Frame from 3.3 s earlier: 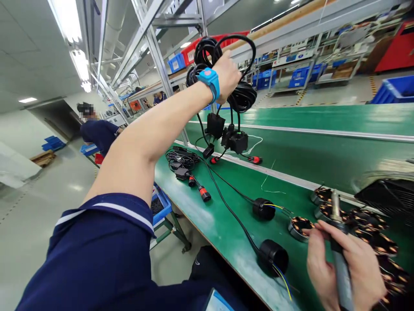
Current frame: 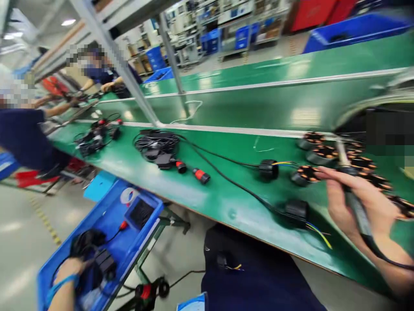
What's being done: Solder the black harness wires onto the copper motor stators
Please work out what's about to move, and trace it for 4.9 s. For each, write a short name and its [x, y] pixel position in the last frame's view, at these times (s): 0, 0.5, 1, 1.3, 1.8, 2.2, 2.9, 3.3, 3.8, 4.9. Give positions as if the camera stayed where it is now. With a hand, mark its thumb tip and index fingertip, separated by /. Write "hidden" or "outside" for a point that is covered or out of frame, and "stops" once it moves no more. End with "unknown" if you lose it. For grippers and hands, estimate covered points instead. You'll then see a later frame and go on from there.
grey soldering iron: [353, 197] outside outside outside outside [387, 215] [405, 228] [411, 239] [410, 230] hidden
copper-wound motor stator: [374, 184] [374, 184] [374, 184] [396, 206] [369, 215] [333, 200] [337, 203] [340, 202] [343, 201] [330, 204]
black harness end cap with coloured wires: [296, 213] [296, 213] [296, 213] [296, 213] [297, 206] [299, 192] [301, 204] [287, 200] [301, 215] [292, 218]
thin silver solder wire: [257, 143] [257, 143] [271, 118] [320, 107] [335, 114] [312, 92] stops
right hand: [334, 181]/[330, 171] [383, 206]/[387, 194] outside outside [377, 218]/[412, 203] [338, 202]/[362, 183] [346, 204]/[355, 189] [341, 210]/[352, 194] [351, 208]/[363, 194] [308, 204]/[320, 182]

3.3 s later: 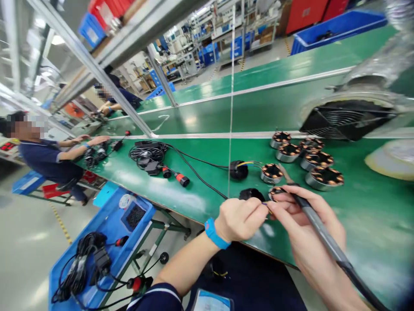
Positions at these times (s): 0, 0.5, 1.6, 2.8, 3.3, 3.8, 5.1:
grey soldering iron: [316, 223] [319, 216] hidden [314, 196] [361, 215] [346, 215] [362, 221]
black harness end cap with coloured wires: [251, 199] [256, 211] [256, 215] [247, 196] [250, 194] stops
left hand: [260, 216]/[265, 210] [275, 203]/[268, 201] [275, 205]/[270, 199] [265, 184]/[260, 190] [266, 180]/[261, 185] stops
right hand: [268, 201]/[283, 188] [278, 199]/[290, 187] [262, 200]/[273, 180] [287, 186]/[287, 175] [321, 188]/[303, 185] [310, 192]/[293, 190] [319, 195]/[304, 188]

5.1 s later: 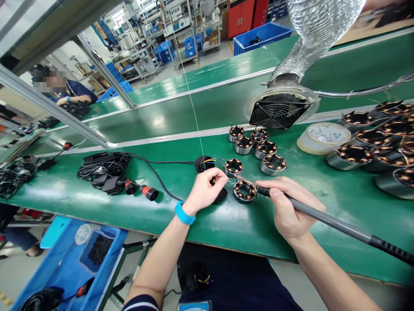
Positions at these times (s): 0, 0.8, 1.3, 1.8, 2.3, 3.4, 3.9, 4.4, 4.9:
grey soldering iron: [304, 207] hidden hidden [245, 200] [250, 193] [255, 204] [310, 213] [305, 220] [313, 219]
black harness end cap with coloured wires: [219, 194] [220, 197] [219, 199] [218, 200] [217, 202] [220, 205] [218, 201] stops
left hand: [229, 178]/[226, 183] [230, 185]/[227, 185] [233, 185]/[232, 185] [232, 193]/[230, 192] [230, 188]/[227, 190] [233, 190]/[230, 192] [230, 185]/[227, 190] stops

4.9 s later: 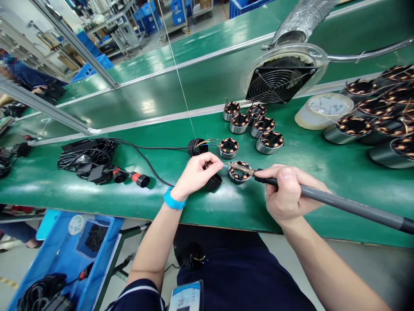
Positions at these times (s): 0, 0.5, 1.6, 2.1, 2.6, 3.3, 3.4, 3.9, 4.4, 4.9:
grey soldering iron: [314, 194] [298, 190] [238, 166] [232, 174] [260, 180] [264, 183] [264, 183] [290, 214] [289, 220] [298, 217]
left hand: [225, 164]/[221, 170] [225, 163]/[221, 169] [225, 167]/[223, 168] [227, 167]/[226, 163] [227, 165]/[221, 171] stops
right hand: [280, 168]/[257, 175] [267, 163]/[250, 164] [228, 166]/[218, 148] [227, 171]/[214, 155] [241, 170]/[238, 155] [241, 176]/[248, 158] [240, 175]/[247, 158] [265, 189]/[257, 185] [263, 195]/[249, 194] [278, 193]/[260, 191]

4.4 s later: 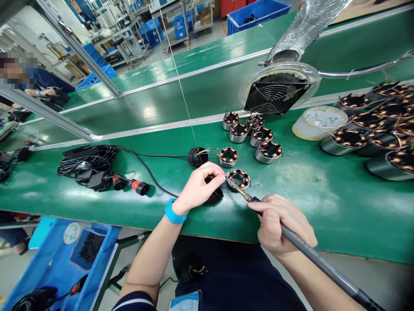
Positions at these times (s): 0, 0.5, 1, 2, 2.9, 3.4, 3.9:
grey soldering iron: [290, 234] [298, 231] [287, 218] [267, 192] [276, 199] [275, 191] [284, 198]
copper-wound motor stator: [239, 181] [239, 181] [239, 181] [251, 184] [251, 192] [253, 188] [258, 192]
black harness end cap with coloured wires: [214, 195] [214, 195] [214, 196] [210, 187] [210, 197] [212, 194] [215, 204]
left hand: [225, 176]/[221, 185] [226, 176]/[221, 184] [227, 177]/[221, 185] [223, 169]/[217, 176] [247, 194]/[229, 189] [256, 186]/[233, 190] [253, 193]/[243, 194]
right hand: [263, 207]/[249, 206] [277, 206]/[260, 203] [268, 193]/[257, 187] [244, 189]/[253, 167] [242, 195]/[259, 166] [247, 190]/[260, 166] [251, 189]/[259, 165]

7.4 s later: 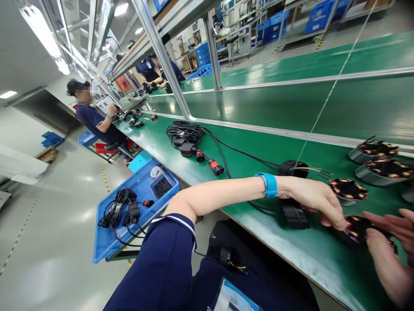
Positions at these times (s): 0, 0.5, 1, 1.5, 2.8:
grey soldering iron: hidden hidden [413, 250] [393, 238] hidden
copper-wound motor stator: hidden hidden [379, 228] [371, 223] [350, 207]
black harness end cap with coloured wires: [294, 213] [291, 209] [294, 205] [304, 211] hidden
left hand: [340, 229]/[339, 230] [344, 221]/[326, 220] [333, 206]/[321, 212] [350, 215]/[327, 219] [351, 225]/[362, 195]

